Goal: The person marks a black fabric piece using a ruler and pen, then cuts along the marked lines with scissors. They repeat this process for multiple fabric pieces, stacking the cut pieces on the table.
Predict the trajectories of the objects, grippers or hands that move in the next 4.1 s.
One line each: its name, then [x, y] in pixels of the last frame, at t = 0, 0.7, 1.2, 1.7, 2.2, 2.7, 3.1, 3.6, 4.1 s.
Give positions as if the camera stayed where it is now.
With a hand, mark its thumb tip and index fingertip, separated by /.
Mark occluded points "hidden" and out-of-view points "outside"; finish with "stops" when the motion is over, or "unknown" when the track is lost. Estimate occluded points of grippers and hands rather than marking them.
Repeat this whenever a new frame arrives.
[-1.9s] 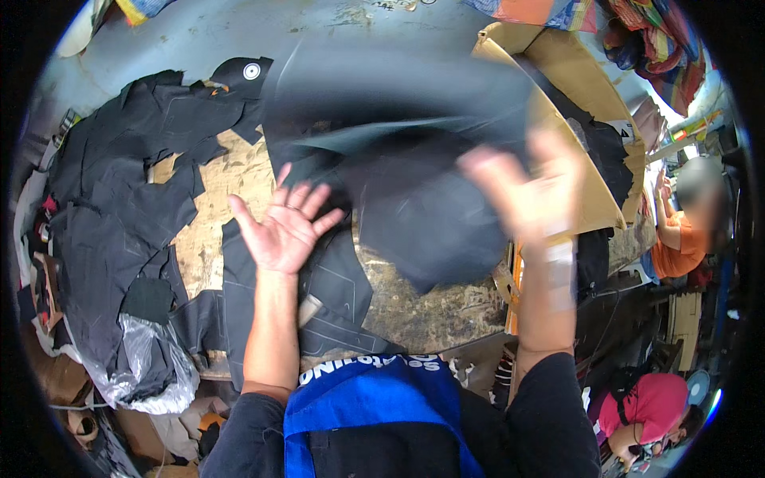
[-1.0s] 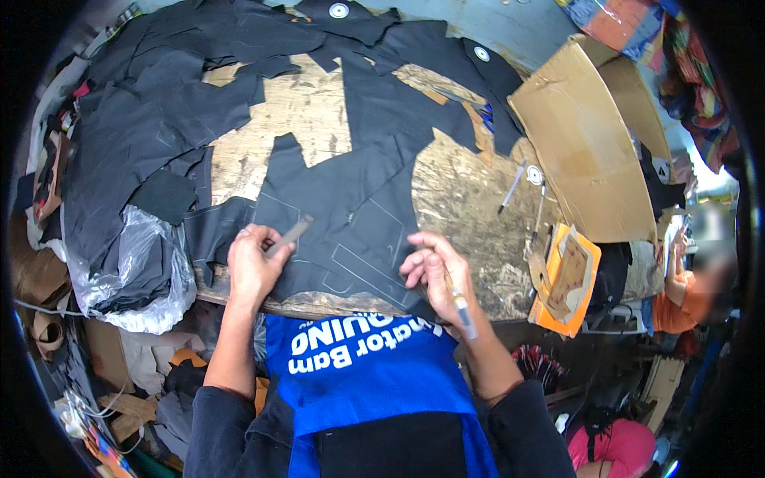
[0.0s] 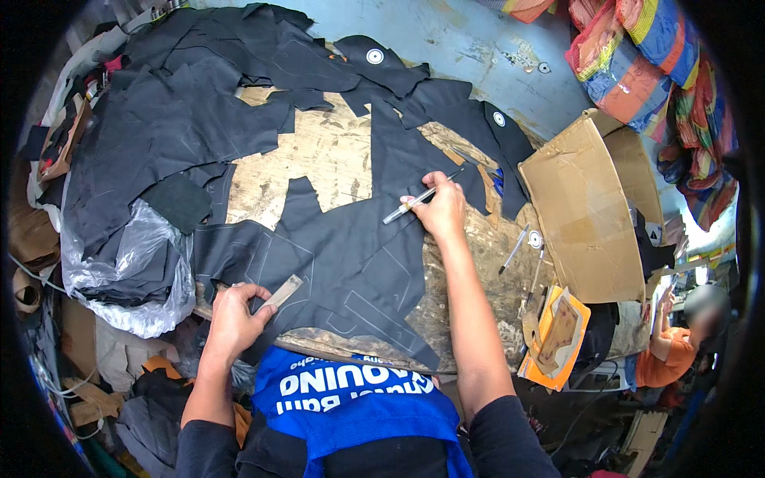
small flat ruler: [280, 295] [298, 301] [344, 263] [342, 263] [344, 260] [343, 258] [345, 260] [350, 267] [344, 258]
gold marking pen with clear cap: [421, 198] [458, 227] [498, 294] [479, 274] [433, 269] [399, 272] [374, 226] [358, 196] [393, 257]
black fabric piece with traced outlines: [335, 263] [346, 281] [351, 285] [347, 292] stops
left hand: [271, 309]/[265, 296] [283, 308]/[286, 299] [349, 294]/[333, 250] [351, 295]/[324, 251] [355, 294]/[325, 245] [356, 323]/[328, 246] [357, 297]/[325, 241] [359, 297]/[334, 247] [355, 296]/[333, 248]
right hand: [407, 199]/[429, 182] [459, 203]/[469, 195] [481, 253]/[450, 252] [445, 258]/[430, 253] [390, 269]/[390, 266] [359, 291]/[365, 292] [340, 251]/[346, 250] [326, 218]/[331, 218] [360, 265]/[365, 266]

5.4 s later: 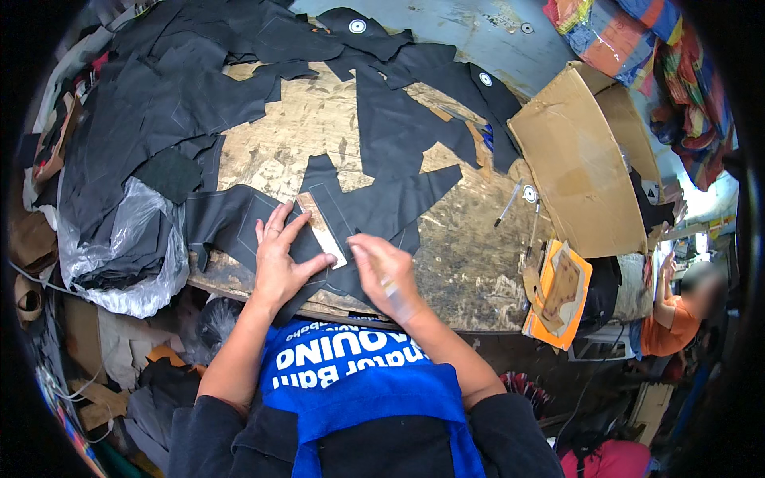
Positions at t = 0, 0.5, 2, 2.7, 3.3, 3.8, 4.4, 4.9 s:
small flat ruler: [322, 229] [389, 158] [344, 225] [347, 231] [351, 230] [344, 228] [355, 229] [351, 228]
gold marking pen with clear cap: [385, 282] [413, 208] [403, 253] [421, 245] [429, 243] [398, 214] [349, 198] [428, 211]
black fabric piece with traced outlines: [335, 239] [333, 241] [305, 200] stops
left hand: [328, 257]/[307, 219] [283, 264]/[268, 221] [379, 300]/[381, 257] [374, 318]/[378, 262] [379, 316]/[382, 260] [385, 312]/[382, 261] [386, 312]/[380, 259] [378, 312]/[383, 256]
right hand: [355, 249]/[355, 241] [410, 181]/[410, 168] [376, 230]/[373, 218] [400, 231]/[415, 212] [426, 209]/[430, 199] [356, 219]/[357, 215] [314, 213]/[318, 213] [390, 213]/[394, 217]

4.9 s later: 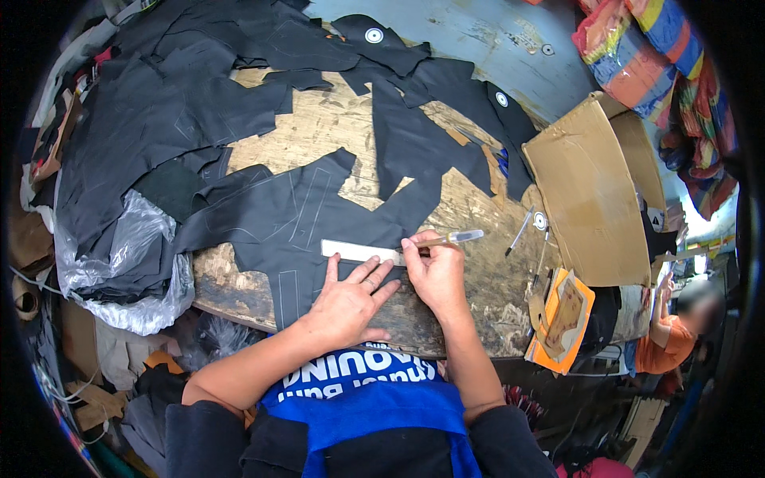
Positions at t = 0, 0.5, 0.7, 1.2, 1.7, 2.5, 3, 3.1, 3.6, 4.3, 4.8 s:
small flat ruler: [362, 252] [400, 258] [353, 252] [346, 250] [367, 256] [354, 258] [359, 262] [367, 229] [357, 231] [338, 226] [331, 227]
gold marking pen with clear cap: [442, 240] [440, 259] [416, 260] [381, 251] [449, 266] [441, 270] [452, 264] [457, 262] [462, 265] [383, 207] [358, 191]
left hand: [387, 338]/[394, 282] [407, 269]/[397, 254] [419, 211]/[393, 229] [420, 203]/[394, 223] [416, 240]/[396, 231] [358, 307]/[377, 283] [341, 265]/[353, 254] [348, 242]/[358, 231] [382, 289]/[378, 249] [389, 293]/[383, 254] [391, 293]/[389, 253]
right hand: [404, 241]/[408, 244] [409, 256]/[415, 258] [374, 260]/[378, 258] [344, 254]/[348, 253] [418, 259]/[419, 258] [404, 256]/[400, 257] [414, 252]/[409, 255] [423, 248]/[417, 251] [429, 246]/[424, 245] [343, 220]/[344, 220] [327, 210]/[331, 211]

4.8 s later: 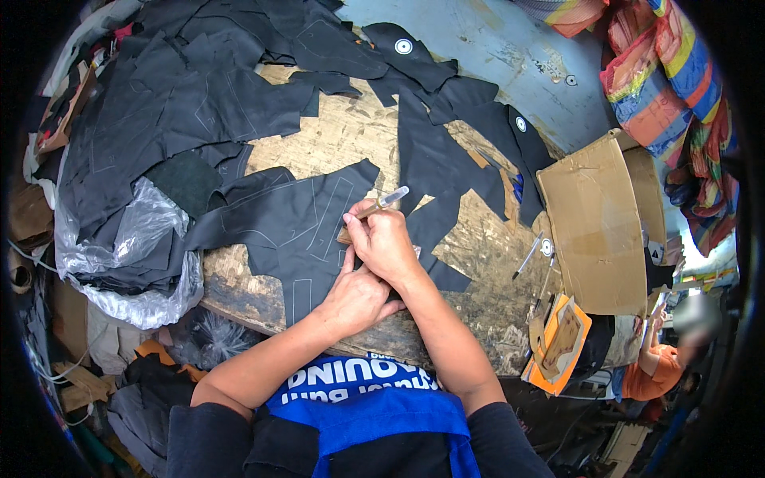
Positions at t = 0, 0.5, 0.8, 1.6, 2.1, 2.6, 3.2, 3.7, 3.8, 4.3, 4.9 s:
small flat ruler: [347, 237] [375, 242] [379, 243] [365, 241] [370, 240] [380, 245] [379, 242] [361, 236] [366, 239] [354, 296] [379, 302]
gold marking pen with clear cap: [379, 204] [456, 231] [463, 243] [385, 246] [452, 253] [378, 252] [385, 248] [400, 237] [449, 236] [455, 257] [480, 267]
left hand: [401, 307]/[402, 267] [396, 306]/[394, 259] [403, 289]/[401, 249] [427, 204]/[398, 224] [426, 205]/[397, 220] [424, 204]/[399, 220] [420, 207]/[398, 221] [417, 214]/[391, 224] [416, 221]/[394, 225] [366, 348]/[371, 316] [361, 308]/[375, 296]
right hand: [347, 220]/[350, 221] [418, 235]/[421, 239] [428, 240]/[429, 243] [350, 246]/[354, 239] [410, 250]/[409, 249] [344, 245]/[348, 241] [349, 242]/[352, 235] [377, 244]/[378, 244] [414, 238]/[412, 242] [414, 246]/[413, 247] [458, 246]/[450, 240]

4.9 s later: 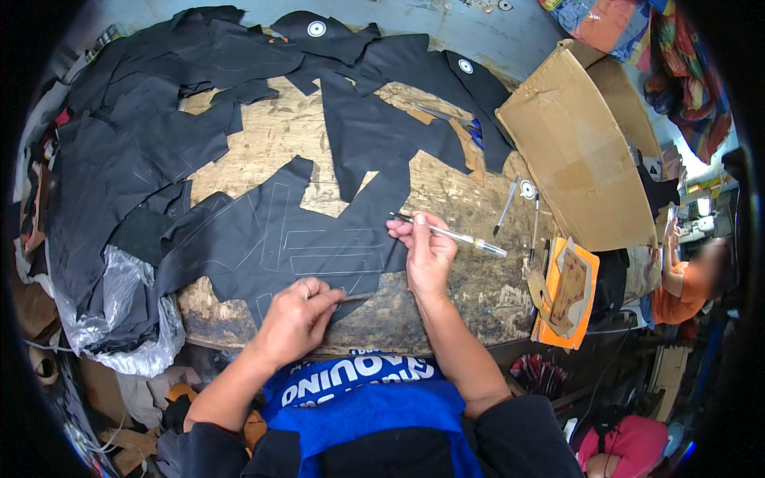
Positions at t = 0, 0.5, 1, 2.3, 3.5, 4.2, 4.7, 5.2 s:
small flat ruler: [347, 298] [329, 253] [333, 248] [332, 247] [327, 240] [328, 247] [335, 304] [357, 308]
gold marking pen with clear cap: [449, 233] [445, 247] [446, 241] [444, 230] [417, 224] [385, 198] [440, 241] [395, 203]
left hand: [330, 308]/[340, 293] [376, 319]/[369, 269] [378, 312]/[369, 258] [378, 309]/[368, 259] [377, 303]/[368, 250] [376, 312]/[369, 263] [375, 359]/[370, 323] [357, 325]/[364, 301]
right hand: [418, 216]/[410, 211] [404, 232]/[402, 229] [398, 237]/[397, 238] [392, 234]/[393, 241] [358, 233]/[359, 229] [333, 211]/[329, 206] [400, 221]/[395, 211] [351, 210]/[350, 210]

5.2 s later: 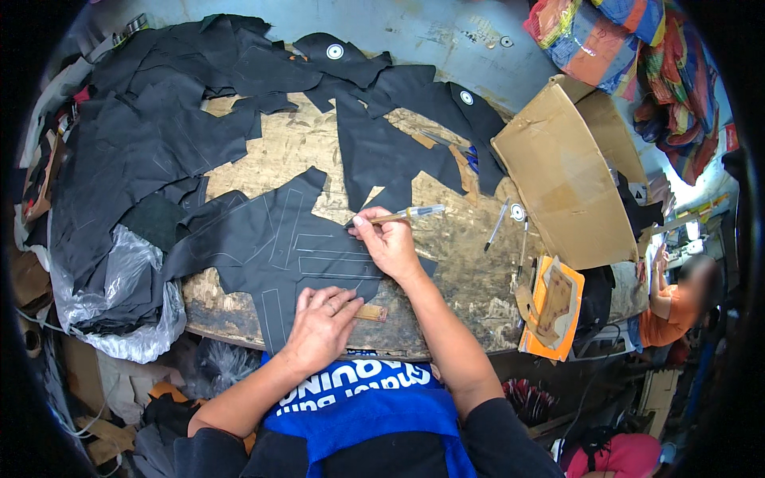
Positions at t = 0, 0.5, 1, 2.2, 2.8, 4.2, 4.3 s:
small flat ruler: [356, 311] [353, 268] [337, 255] [331, 255] [335, 309] [381, 287] [379, 289]
gold marking pen with clear cap: [397, 216] [420, 239] [416, 241] [400, 246] [318, 250] [412, 323] [409, 324]
black fabric piece with traced outlines: [294, 247] [294, 247] [294, 247] [294, 247] [291, 244] [311, 281] [311, 281]
left hand: [355, 327]/[363, 304] [346, 282]/[352, 257] [369, 321]/[364, 267] [370, 334]/[365, 273] [365, 369]/[363, 338] [390, 322]/[392, 299] [387, 317]/[389, 296]
right hand: [357, 219]/[355, 221] [383, 219]/[375, 213] [371, 230]/[372, 224] [357, 238]/[361, 239] [311, 244]/[317, 222] [411, 304]/[411, 291] [407, 306]/[406, 296]

